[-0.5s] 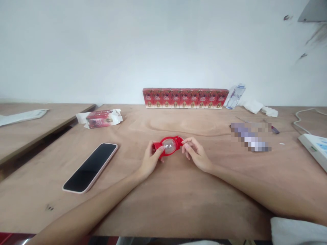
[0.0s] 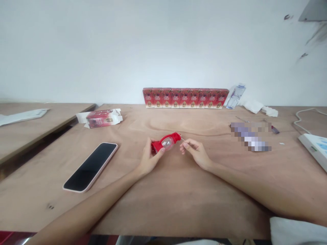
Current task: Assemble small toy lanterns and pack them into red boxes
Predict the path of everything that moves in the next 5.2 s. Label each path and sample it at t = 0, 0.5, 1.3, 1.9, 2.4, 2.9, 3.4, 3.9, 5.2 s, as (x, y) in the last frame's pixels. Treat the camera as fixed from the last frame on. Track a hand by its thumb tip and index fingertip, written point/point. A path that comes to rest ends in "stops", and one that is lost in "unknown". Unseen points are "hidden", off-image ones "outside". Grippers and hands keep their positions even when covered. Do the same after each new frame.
red toy lantern: (167, 143) (168, 142) (154, 132) (157, 133) (166, 133) (164, 126) (165, 124) (166, 126) (169, 129)
small white battery cover: hidden hidden hidden (159, 134) (169, 134) (167, 126) (168, 124) (169, 125) (172, 129)
small plastic pull tab: hidden hidden hidden hidden hidden (173, 125) (176, 125) (180, 128) (180, 128)
left hand: (165, 149)/(159, 146) (161, 143)/(157, 146) (154, 137)/(146, 136) (163, 137)/(156, 127) (171, 136)/(167, 128) (168, 129)/(163, 122) (168, 128)/(165, 120) (169, 129)/(165, 122) (171, 133)/(169, 125)
right hand: (183, 143)/(182, 148) (185, 141)/(183, 143) (185, 141)/(184, 143) (189, 128)/(187, 128) (170, 136)/(168, 137) (179, 123)/(180, 125) (180, 123)/(179, 123) (188, 126)/(184, 126) (186, 128)/(183, 125)

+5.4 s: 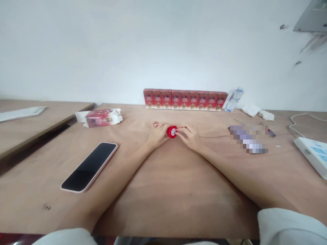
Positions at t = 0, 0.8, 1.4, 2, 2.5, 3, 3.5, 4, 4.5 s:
red toy lantern: (170, 131) (170, 135) (171, 133) (175, 135) stops
small white battery cover: (173, 132) (175, 137) (183, 140) hidden hidden hidden (184, 142) stops
left hand: (173, 134)/(171, 127) (175, 137)/(173, 131) (174, 135)/(174, 128) (178, 138)/(178, 131) stops
right hand: (178, 133)/(177, 131) (176, 135)/(177, 136) (184, 137)/(185, 140) (179, 139)/(178, 140) (178, 139)/(178, 140) (179, 139)/(179, 141) (178, 140)/(176, 138) (178, 140)/(178, 140) (180, 137)/(180, 139)

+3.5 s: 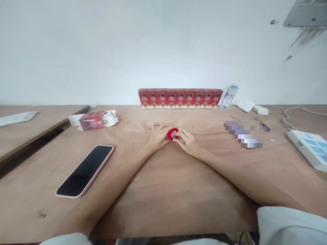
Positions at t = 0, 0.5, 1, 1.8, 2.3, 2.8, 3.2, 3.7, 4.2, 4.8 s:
red toy lantern: (171, 133) (172, 134) (173, 135) (169, 128) (155, 114) (148, 111) (149, 115) stops
red cardboard lantern box: (144, 99) (144, 99) (144, 99) (144, 99) (144, 99) (144, 99) (144, 99) (143, 96) (143, 98) (135, 100)
silver button batteries: hidden hidden hidden (179, 143) (197, 133) (190, 139) (190, 142) hidden hidden (194, 139)
left hand: (175, 137)/(174, 128) (176, 138)/(175, 130) (176, 137)/(175, 130) (173, 134)/(183, 132) (162, 120)/(166, 120) (158, 121)/(165, 120) (151, 86)/(150, 81) (144, 100)/(140, 92) (145, 102)/(143, 96) (131, 105)/(116, 99)
right hand: (175, 140)/(173, 137) (175, 140)/(175, 139) (176, 137)/(177, 139) (175, 135)/(175, 138) (196, 137)/(196, 139) (196, 139)/(191, 139) (193, 143)/(190, 145) (192, 146)/(188, 151) (185, 142)/(181, 141) (175, 143)/(181, 124)

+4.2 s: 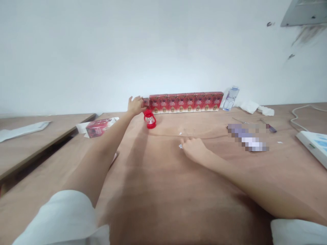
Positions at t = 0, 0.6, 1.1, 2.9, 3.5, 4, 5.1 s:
red toy lantern: hidden hidden hidden (158, 147) (153, 116) (147, 108) (158, 122)
red cardboard lantern box: (145, 104) (135, 108) (164, 147) (173, 144) (187, 126) (196, 125) (183, 139)
left hand: (147, 108)/(145, 102) (132, 112)/(119, 107) (152, 148)/(151, 147) (151, 151)/(152, 152) (142, 104)/(142, 106) (141, 95)/(141, 96) (176, 143)/(180, 133)
right hand: (187, 147)/(183, 145) (175, 148)/(181, 129) (180, 138)/(178, 136) (191, 135)/(184, 134) (203, 131)/(194, 131) (200, 132)/(190, 132) (194, 132)/(190, 133)

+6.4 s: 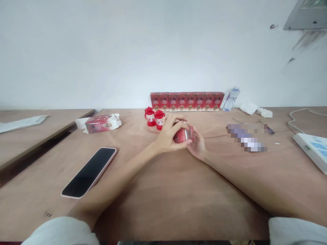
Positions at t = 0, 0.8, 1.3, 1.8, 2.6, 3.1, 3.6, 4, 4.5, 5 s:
red cardboard lantern box: (182, 135) (190, 134) (180, 128) (177, 130) (171, 135) (188, 107) (163, 93) (165, 95) (161, 109) (163, 107)
left hand: (191, 142)/(187, 131) (187, 133)/(196, 124) (176, 129)/(173, 111) unknown
right hand: (193, 128)/(186, 127) (194, 127)/(189, 128) (194, 131)/(188, 125) (179, 144)/(178, 131) (186, 137)/(182, 130) (208, 104)/(200, 105) (174, 107)/(184, 82) (174, 106)/(188, 91) (164, 122)/(171, 107) (177, 117)/(170, 121)

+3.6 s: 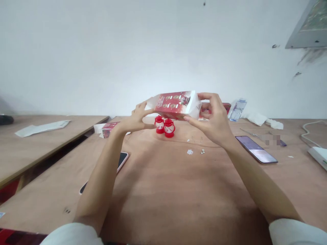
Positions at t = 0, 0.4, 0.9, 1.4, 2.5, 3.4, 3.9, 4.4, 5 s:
red cardboard lantern box: (175, 104) (179, 106) (174, 117) (176, 116) (173, 123) (176, 122) (169, 129) (110, 118) (97, 150)
left hand: (157, 127)/(161, 111) (170, 123)/(165, 93) (174, 128)/(177, 110) (175, 126)/(177, 104) (169, 122)/(171, 125) (172, 136)/(172, 111) (171, 131)/(165, 130) (113, 123)/(111, 114) (115, 134)/(106, 135)
right hand: (186, 117)/(195, 96) (185, 116)/(198, 103) (176, 129)/(182, 116) (188, 125)/(182, 129) (190, 130)/(181, 119) (185, 135)/(185, 102) (179, 127)/(182, 125) (182, 132)/(177, 128) (180, 129)/(176, 124)

